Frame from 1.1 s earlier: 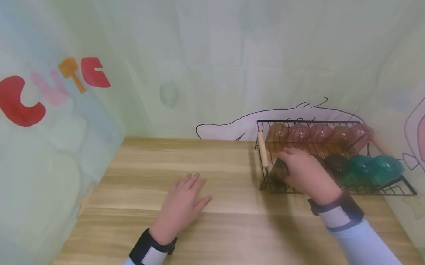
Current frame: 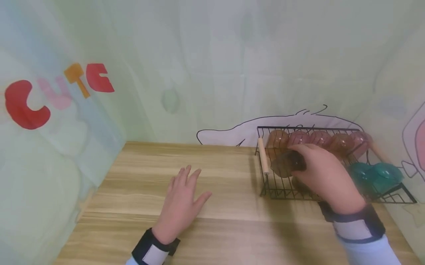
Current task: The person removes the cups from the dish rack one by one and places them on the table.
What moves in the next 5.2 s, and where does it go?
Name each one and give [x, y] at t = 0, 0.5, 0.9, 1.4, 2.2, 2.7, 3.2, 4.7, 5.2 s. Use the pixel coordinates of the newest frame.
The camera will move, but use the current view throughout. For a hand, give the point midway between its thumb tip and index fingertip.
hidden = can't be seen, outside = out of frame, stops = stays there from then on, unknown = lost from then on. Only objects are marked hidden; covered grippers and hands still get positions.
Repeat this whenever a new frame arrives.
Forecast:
smoky gray cup: [288, 163] [263, 158] [239, 163] [230, 170] [222, 167] [183, 150] [143, 151] [135, 157] [134, 159]
left hand: [197, 180] [195, 167] [202, 165] [211, 165] [203, 160] [169, 145] [133, 146] [124, 153] [119, 151]
right hand: [281, 160] [261, 159] [239, 167] [228, 175] [233, 173] [258, 166] [261, 168] [261, 168] [279, 160]

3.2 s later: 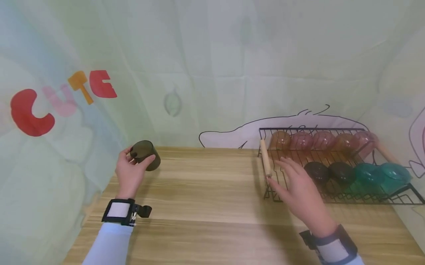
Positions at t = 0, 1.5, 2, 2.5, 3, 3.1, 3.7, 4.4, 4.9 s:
smoky gray cup: [145, 155] [137, 161] stops
smoky gray cup: [316, 174] [316, 174] [316, 174] [316, 174] [308, 180] [308, 180] [308, 180] [305, 168] [286, 151]
left hand: [136, 150] [127, 157] [122, 155] [158, 163] [207, 186] [212, 188] [215, 189] [212, 185] [202, 173]
right hand: [263, 170] [263, 171] [281, 162] [294, 168] [293, 170] [295, 172] [297, 172] [295, 162] [281, 149]

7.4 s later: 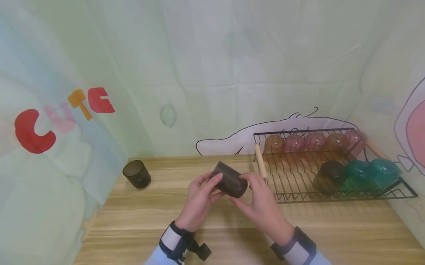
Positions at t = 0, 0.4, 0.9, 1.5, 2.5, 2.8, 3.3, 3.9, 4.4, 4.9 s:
smoky gray cup: [229, 180] [213, 171] [182, 163] [166, 170] stops
left hand: [209, 172] [198, 166] [172, 158] [158, 165] [153, 167] [155, 160] [194, 166] [213, 180] stops
right hand: [228, 187] [235, 180] [259, 166] [269, 163] [270, 161] [270, 153] [261, 144] [257, 145] [260, 147] [263, 147]

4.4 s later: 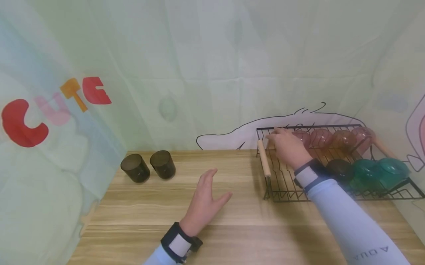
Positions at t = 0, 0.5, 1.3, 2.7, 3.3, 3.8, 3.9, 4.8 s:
amber cup: [272, 142] [276, 140] [273, 134] [232, 165] [232, 167] [227, 164] [224, 164] [195, 160]
left hand: [216, 179] [214, 180] [210, 175] [214, 165] [213, 165] [207, 161] [205, 160] [185, 156]
right hand: [263, 143] [267, 143] [268, 132] [230, 169] [232, 172] [230, 174] [230, 173] [240, 168]

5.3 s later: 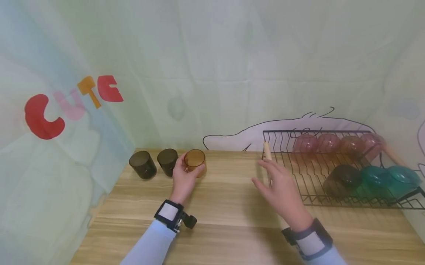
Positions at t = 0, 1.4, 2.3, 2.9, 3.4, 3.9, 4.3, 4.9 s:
smoky gray cup: [343, 181] [336, 182] [334, 180] [304, 159] [269, 160] [243, 168] [238, 171] [239, 171]
left hand: [188, 159] [200, 174] [216, 183] [210, 176] [205, 169] [217, 166] [221, 167] [221, 163]
right hand: [246, 170] [316, 175] [323, 171] [298, 158] [268, 163] [243, 173] [238, 177] [239, 178]

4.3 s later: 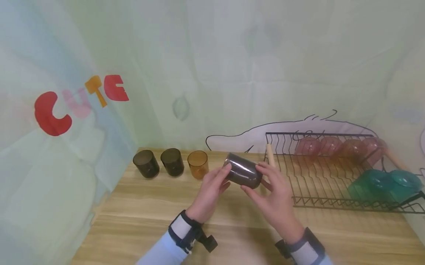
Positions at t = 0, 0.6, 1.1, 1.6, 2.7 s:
smoky gray cup: [242, 171] [242, 170] [231, 161] [226, 162] [225, 165]
left hand: [224, 167] [224, 163] [220, 155] [219, 157] [218, 160]
right hand: [241, 177] [242, 178] [250, 172] [258, 169] [260, 170]

